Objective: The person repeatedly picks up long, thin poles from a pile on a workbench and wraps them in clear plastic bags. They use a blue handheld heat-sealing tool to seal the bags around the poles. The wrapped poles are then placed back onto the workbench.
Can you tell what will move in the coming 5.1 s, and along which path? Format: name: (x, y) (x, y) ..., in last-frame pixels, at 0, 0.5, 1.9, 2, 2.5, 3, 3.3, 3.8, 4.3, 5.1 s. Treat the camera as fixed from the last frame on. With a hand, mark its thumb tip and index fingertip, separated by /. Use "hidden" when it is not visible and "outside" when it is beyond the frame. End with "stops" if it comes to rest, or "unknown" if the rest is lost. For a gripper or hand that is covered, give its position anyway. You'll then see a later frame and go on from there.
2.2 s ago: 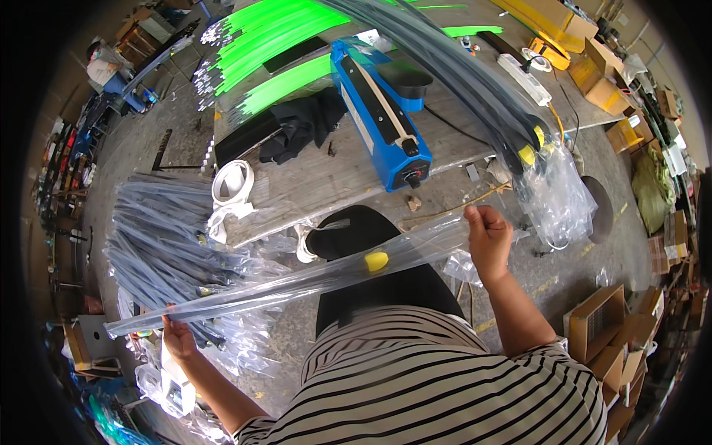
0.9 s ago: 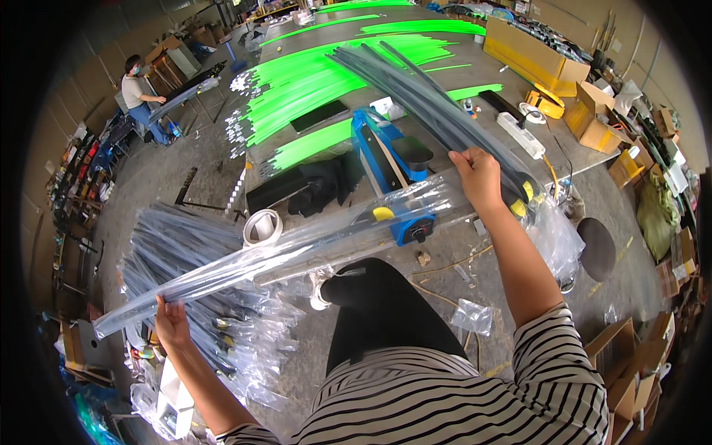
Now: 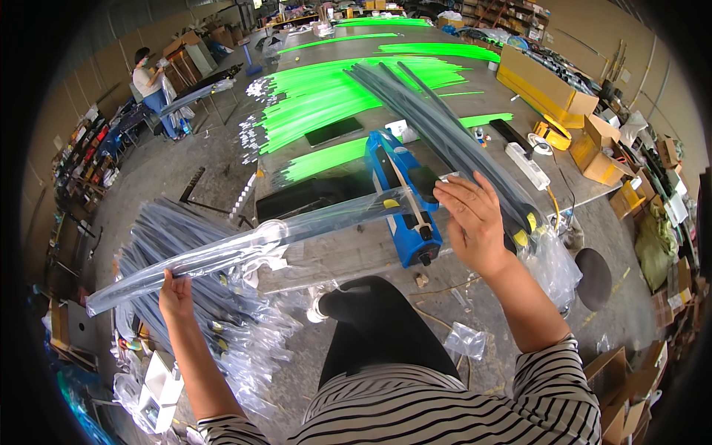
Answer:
long dark pole in clear plastic bag with yellow tag: (267, 236) (273, 236) (260, 283) (253, 296) (408, 108) (397, 139) hidden hidden hidden hidden
long dark pole in clear plastic bag with yellow tag: hidden hidden hidden hidden hidden (174, 311) (174, 310) (210, 314) (230, 309) (219, 309)
left hand: (164, 269)/(170, 269) (164, 268)/(170, 266) (140, 308)/(145, 306) (136, 309)/(141, 301) (214, 304)/(214, 282) (229, 344)/(227, 346) (222, 337)/(210, 349) (271, 327)/(271, 327) (250, 327)/(263, 325) (253, 317)/(267, 314)
right hand: (460, 213)/(443, 194) (457, 228)/(439, 214) (443, 287)/(438, 268) (385, 330)/(377, 296) (485, 272)/(486, 247) (476, 208)/(472, 191) (525, 215)/(527, 198) (317, 329)/(309, 304) (359, 336)/(346, 332) (351, 305)/(335, 327)

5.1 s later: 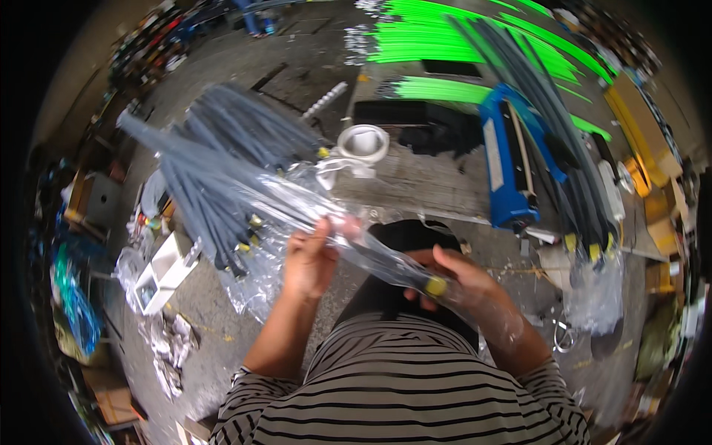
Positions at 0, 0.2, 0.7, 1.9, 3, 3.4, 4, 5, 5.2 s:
long dark pole in clear plastic bag with yellow tag: (284, 200) (299, 214) (318, 229) (335, 244) (384, 165) (370, 134) (363, 125) (376, 130) (377, 131)
blue heat sealer with hinged lever: (514, 156) (514, 156) (514, 156) (514, 156) (514, 156) (514, 156) (544, 156) hidden hidden
left hand: (323, 220)/(339, 223) (261, 201)/(277, 195) (233, 220)/(245, 199) (225, 223)/(233, 195) (339, 154)/(346, 143) (386, 131)/(391, 127) (390, 124)/(393, 123) stops
right hand: (438, 245)/(406, 263) (519, 229)/(464, 238) (506, 251)/(505, 253) (498, 279)/(490, 274) (567, 188)/(565, 203) (566, 158)/(567, 167) (579, 180)/(582, 152) unknown

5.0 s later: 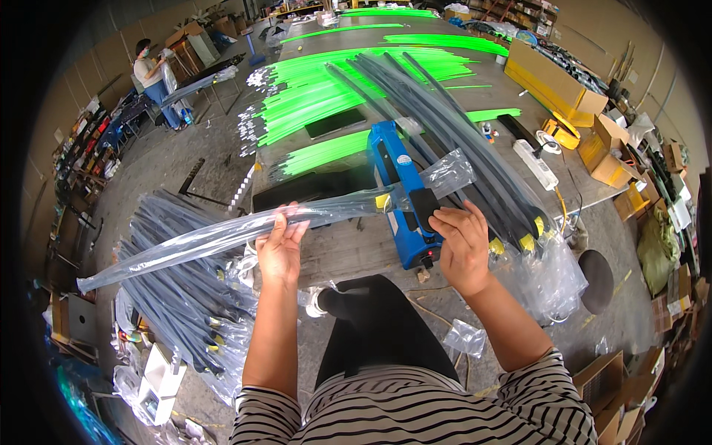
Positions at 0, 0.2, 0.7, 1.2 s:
long dark pole in clear plastic bag with yellow tag: (267, 224) (268, 224) (253, 227) (227, 302)
left hand: (279, 215)/(284, 208) (279, 216)/(284, 208) (264, 221)/(270, 213) (231, 300)/(234, 280)

